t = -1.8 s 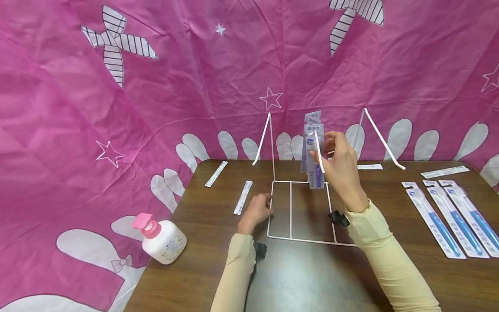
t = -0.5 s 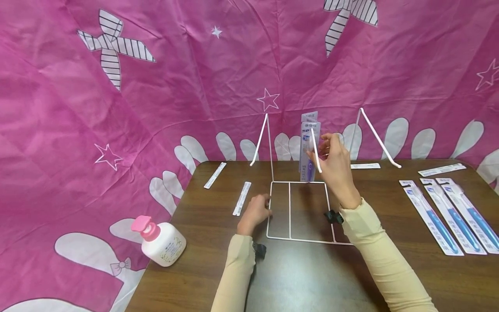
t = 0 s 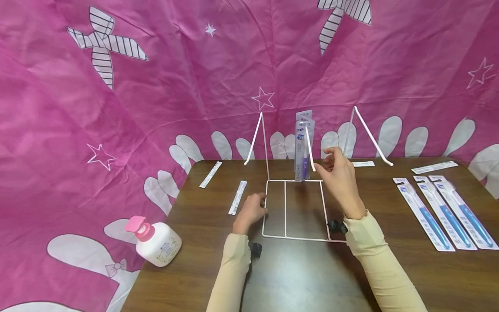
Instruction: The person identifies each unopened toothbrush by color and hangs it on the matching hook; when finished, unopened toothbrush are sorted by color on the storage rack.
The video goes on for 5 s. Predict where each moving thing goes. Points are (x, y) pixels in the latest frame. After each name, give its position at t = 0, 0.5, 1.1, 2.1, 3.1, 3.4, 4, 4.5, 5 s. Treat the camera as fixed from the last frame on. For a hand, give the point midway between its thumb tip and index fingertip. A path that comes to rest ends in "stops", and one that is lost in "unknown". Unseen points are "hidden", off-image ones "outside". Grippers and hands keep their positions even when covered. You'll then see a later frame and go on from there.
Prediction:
blue toothbrush in blister pack: (423, 213) (423, 213) (423, 213) (413, 203) (414, 201) (414, 192) (412, 162) (429, 163) hidden
right hand: (320, 158) (346, 164) (389, 168) (412, 190) (420, 190) unknown

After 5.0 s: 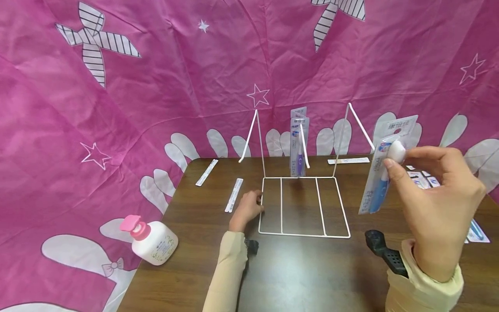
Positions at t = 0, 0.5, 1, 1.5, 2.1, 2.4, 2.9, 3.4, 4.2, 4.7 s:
blue toothbrush in blister pack: (385, 166) (339, 179) (317, 199) (313, 200) (312, 196) (310, 192) (307, 181) (303, 168) (300, 157) (300, 154)
right hand: (398, 154) (352, 167) (320, 186) (312, 189) (313, 184) (311, 180) (310, 170) (307, 156) (305, 143) (304, 143)

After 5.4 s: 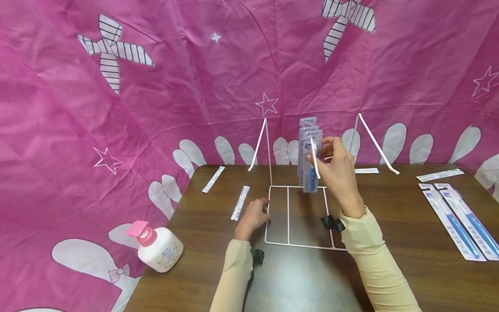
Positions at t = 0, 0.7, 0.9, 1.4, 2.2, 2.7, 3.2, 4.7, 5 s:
blue toothbrush in blister pack: (311, 161) (315, 161) (315, 161) (314, 162) (314, 162) (343, 173) (385, 182) (369, 168) (360, 151)
right hand: (315, 150) (320, 149) (318, 149) (316, 151) (319, 150) (346, 157) (394, 165) (376, 157) (365, 137)

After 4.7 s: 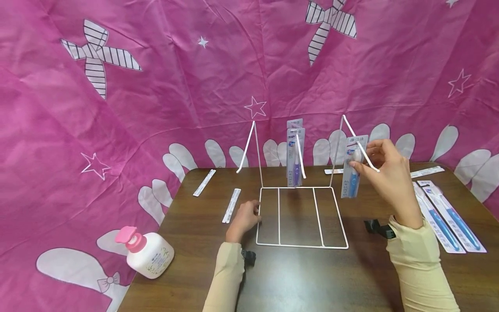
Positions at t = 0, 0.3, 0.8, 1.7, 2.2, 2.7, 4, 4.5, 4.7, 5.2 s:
blue toothbrush in blister pack: (354, 167) (345, 151) (340, 143) (337, 146) stops
blue toothbrush in blister pack: (437, 221) (437, 221) (437, 221) (437, 221) (432, 208) (429, 201) (403, 198) (376, 198) (370, 193) (354, 163)
right hand: (359, 156) (349, 138) (345, 131) (407, 175) unknown

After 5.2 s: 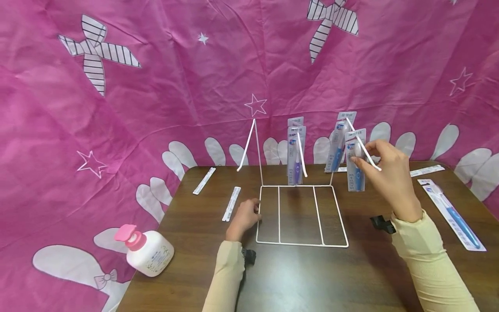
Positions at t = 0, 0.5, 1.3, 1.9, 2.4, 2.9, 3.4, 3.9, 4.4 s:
blue toothbrush in blister pack: (356, 161) (349, 152) (345, 149) stops
blue toothbrush in blister pack: (451, 213) (451, 213) (451, 213) (451, 213) (444, 201) (440, 194) (452, 195) (460, 206) (457, 207)
right hand: (359, 155) (352, 141) (357, 154) (409, 176) unknown

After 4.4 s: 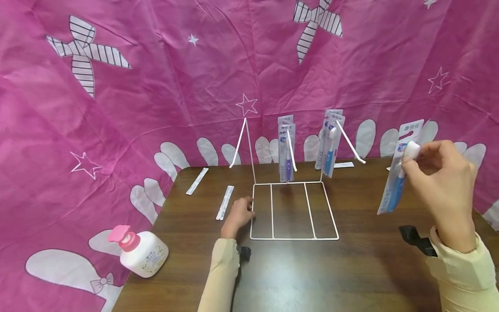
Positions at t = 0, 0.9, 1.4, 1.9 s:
blue toothbrush in blister pack: (399, 168) (361, 185) hidden hidden
right hand: (414, 157) (368, 184) (355, 165) unknown

